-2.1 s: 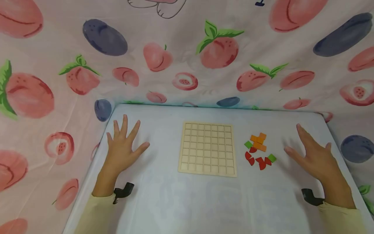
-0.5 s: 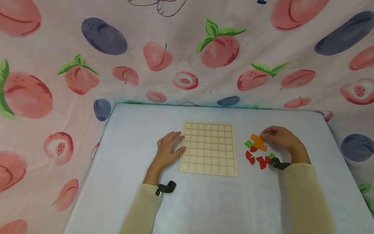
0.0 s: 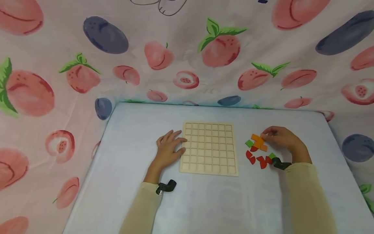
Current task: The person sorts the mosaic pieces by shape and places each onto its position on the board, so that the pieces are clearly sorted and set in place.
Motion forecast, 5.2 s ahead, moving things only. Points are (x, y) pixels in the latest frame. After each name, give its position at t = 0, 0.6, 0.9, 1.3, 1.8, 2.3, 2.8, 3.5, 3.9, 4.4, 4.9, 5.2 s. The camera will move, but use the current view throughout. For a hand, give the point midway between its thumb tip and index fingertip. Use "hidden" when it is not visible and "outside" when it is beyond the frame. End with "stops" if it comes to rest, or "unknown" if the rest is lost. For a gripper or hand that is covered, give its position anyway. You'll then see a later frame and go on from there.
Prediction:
orange square tile: (263, 136) (264, 137) (265, 136) (257, 133) (229, 132) (211, 133) (195, 133) (188, 137) stops
right hand: (262, 136) (264, 137) (265, 135) (258, 130) (232, 130) (213, 131) (197, 130) (190, 134) stops

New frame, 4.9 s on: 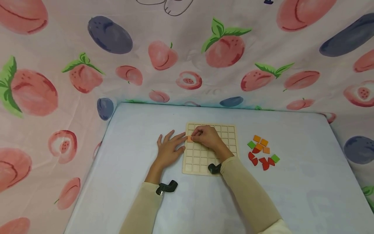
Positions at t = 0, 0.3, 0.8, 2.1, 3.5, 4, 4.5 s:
right hand: (192, 137) (193, 137) (193, 137) (263, 139) (267, 143) stops

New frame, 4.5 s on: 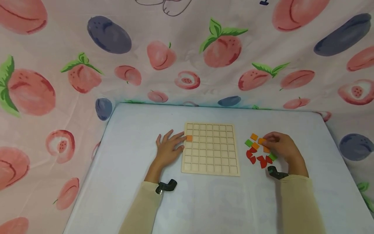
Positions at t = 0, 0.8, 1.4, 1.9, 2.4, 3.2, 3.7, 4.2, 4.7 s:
orange square tile: (262, 141) (244, 134) (228, 134) (218, 134) (208, 135) (197, 137) stops
right hand: (263, 140) (245, 132) (230, 132) (220, 133) (209, 134) (198, 135) stops

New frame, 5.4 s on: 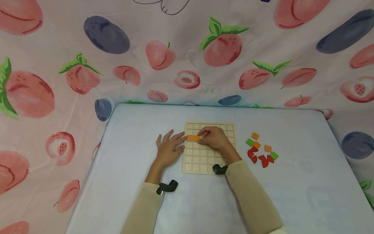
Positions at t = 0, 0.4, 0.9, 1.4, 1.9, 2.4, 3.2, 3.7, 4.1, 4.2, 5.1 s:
green square tile: (250, 142) (250, 142) (250, 142) (250, 142) (250, 142) (249, 142) (249, 143) (250, 140) (245, 138) (242, 137) (222, 134)
right hand: (199, 138) (199, 138) (201, 137) (233, 131) (249, 140) (249, 142) (252, 143) (253, 139) (247, 135) (243, 134) (224, 133)

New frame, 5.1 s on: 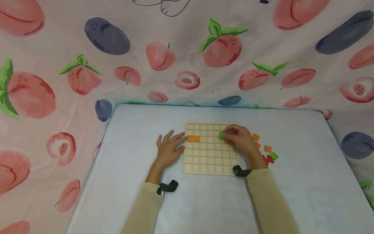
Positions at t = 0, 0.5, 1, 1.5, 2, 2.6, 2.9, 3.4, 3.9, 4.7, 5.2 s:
green square tile: (222, 135) (212, 137) (205, 138) stops
right hand: (224, 134) (214, 135) (207, 136) (206, 137) (206, 137) (205, 138) (206, 138) (206, 139) (206, 140) (207, 140) (228, 134)

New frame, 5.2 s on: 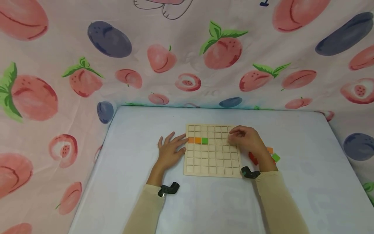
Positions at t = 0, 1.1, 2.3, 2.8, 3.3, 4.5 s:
orange square tile: hidden (257, 139) (254, 140) (246, 139) (239, 140) (222, 140)
right hand: (229, 135) (260, 138) (257, 138) (249, 136) (241, 137) (224, 138)

